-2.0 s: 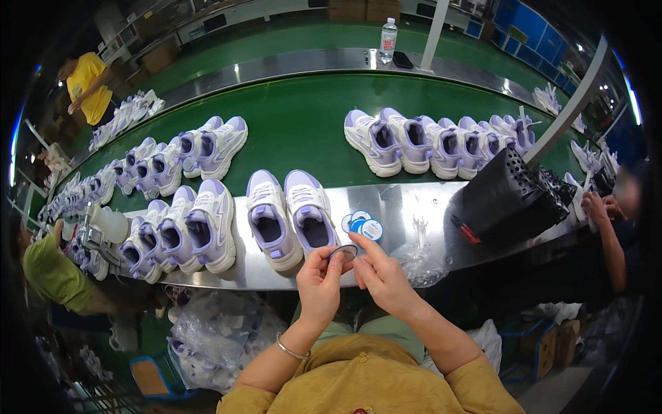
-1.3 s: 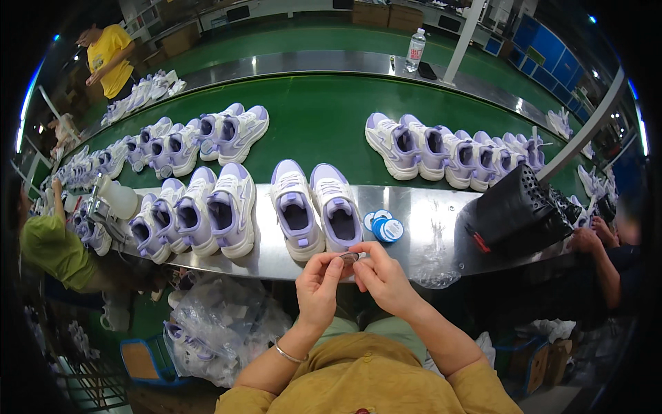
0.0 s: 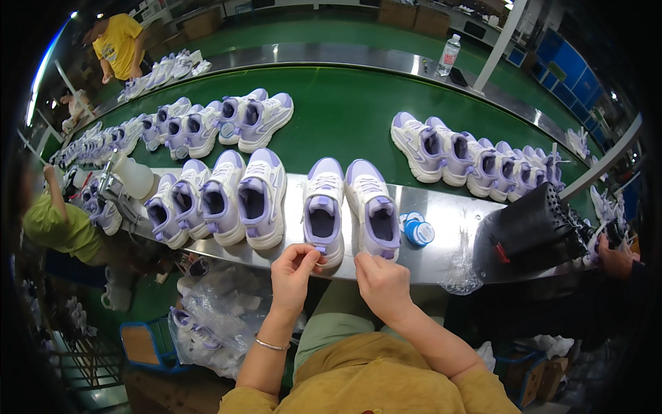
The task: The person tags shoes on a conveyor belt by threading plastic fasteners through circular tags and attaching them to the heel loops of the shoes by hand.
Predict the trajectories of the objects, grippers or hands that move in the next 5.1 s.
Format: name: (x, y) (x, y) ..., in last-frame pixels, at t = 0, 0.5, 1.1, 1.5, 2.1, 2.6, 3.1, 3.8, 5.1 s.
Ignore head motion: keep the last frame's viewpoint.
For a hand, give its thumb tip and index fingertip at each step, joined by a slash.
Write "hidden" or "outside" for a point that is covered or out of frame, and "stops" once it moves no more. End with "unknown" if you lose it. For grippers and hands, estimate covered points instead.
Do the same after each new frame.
white and purple sneaker: (324, 211) (324, 211) (324, 211) (324, 211) (324, 211) (324, 211) (329, 131) (306, 127) (306, 127)
white and purple sneaker: (373, 210) (373, 210) (373, 210) (373, 210) (373, 210) (373, 210) (360, 131) (342, 122) (342, 122)
left hand: (316, 253)/(318, 252) (320, 255)/(318, 253) (332, 260)/(331, 258) (325, 259)/(325, 256) (327, 271)/(329, 253) (340, 276)/(335, 250) (318, 170)/(318, 154) (461, 264)/(459, 262) (469, 253)/(464, 252)
right hand: (360, 265)/(364, 267) (339, 266)/(339, 263) (362, 245)/(354, 240) (344, 254)/(343, 251) (336, 269)/(338, 266) (374, 271)/(377, 258) (356, 158)/(360, 150) (480, 240)/(482, 242) (528, 210)/(520, 208)

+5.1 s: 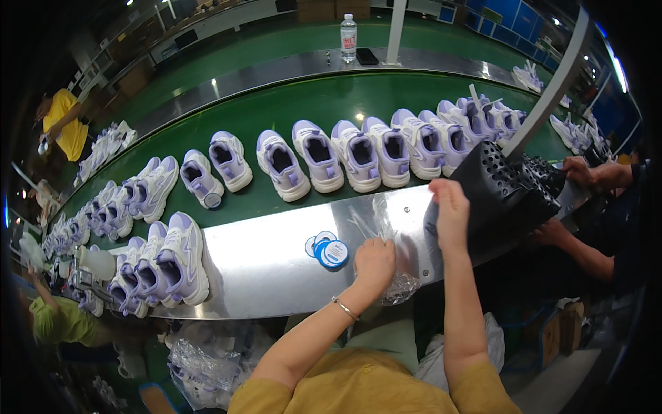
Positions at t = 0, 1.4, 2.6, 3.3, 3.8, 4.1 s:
round blue and white tag: (335, 253) (337, 248) (304, 242) hidden hidden hidden
thin clear plastic fastener: (429, 190) (337, 243) (301, 231) (308, 186) (291, 187) (288, 186)
left hand: (391, 251)/(385, 252) (332, 245)/(330, 243) (300, 230)/(301, 236) (301, 186)/(296, 186) (281, 190)/(282, 188) (276, 189)/(279, 189)
right hand: (442, 185)/(433, 185) (345, 245)/(349, 248) (307, 237)/(305, 228) (317, 188)/(320, 189) (305, 190)/(305, 190) (302, 189)/(302, 189)

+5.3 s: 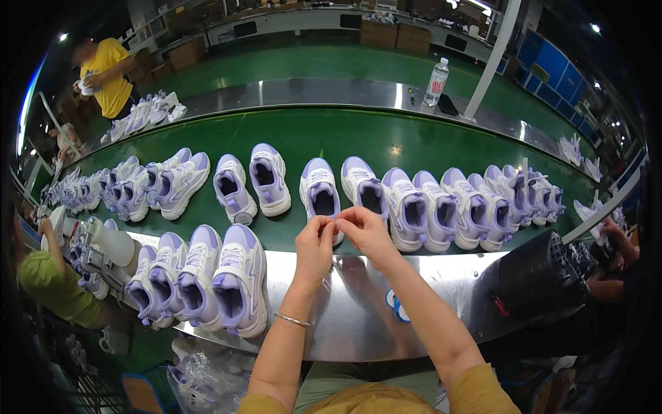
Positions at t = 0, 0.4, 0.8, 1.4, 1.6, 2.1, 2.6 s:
thin clear plastic fastener: (335, 219) (330, 221) (322, 218) (317, 223) (317, 223) (320, 226) hidden
left hand: (331, 225)/(333, 226) (325, 227)/(331, 224) (318, 227)/(320, 215) (319, 230)/(318, 212) (319, 231)/(318, 213) (323, 233)/(319, 213) (317, 230)/(305, 212)
right hand: (339, 222)/(337, 221) (333, 221)/(333, 222) (326, 219)/(326, 220) (323, 223)/(324, 226) (322, 225)/(324, 228) (325, 230)/(324, 224) (361, 232)/(365, 225)

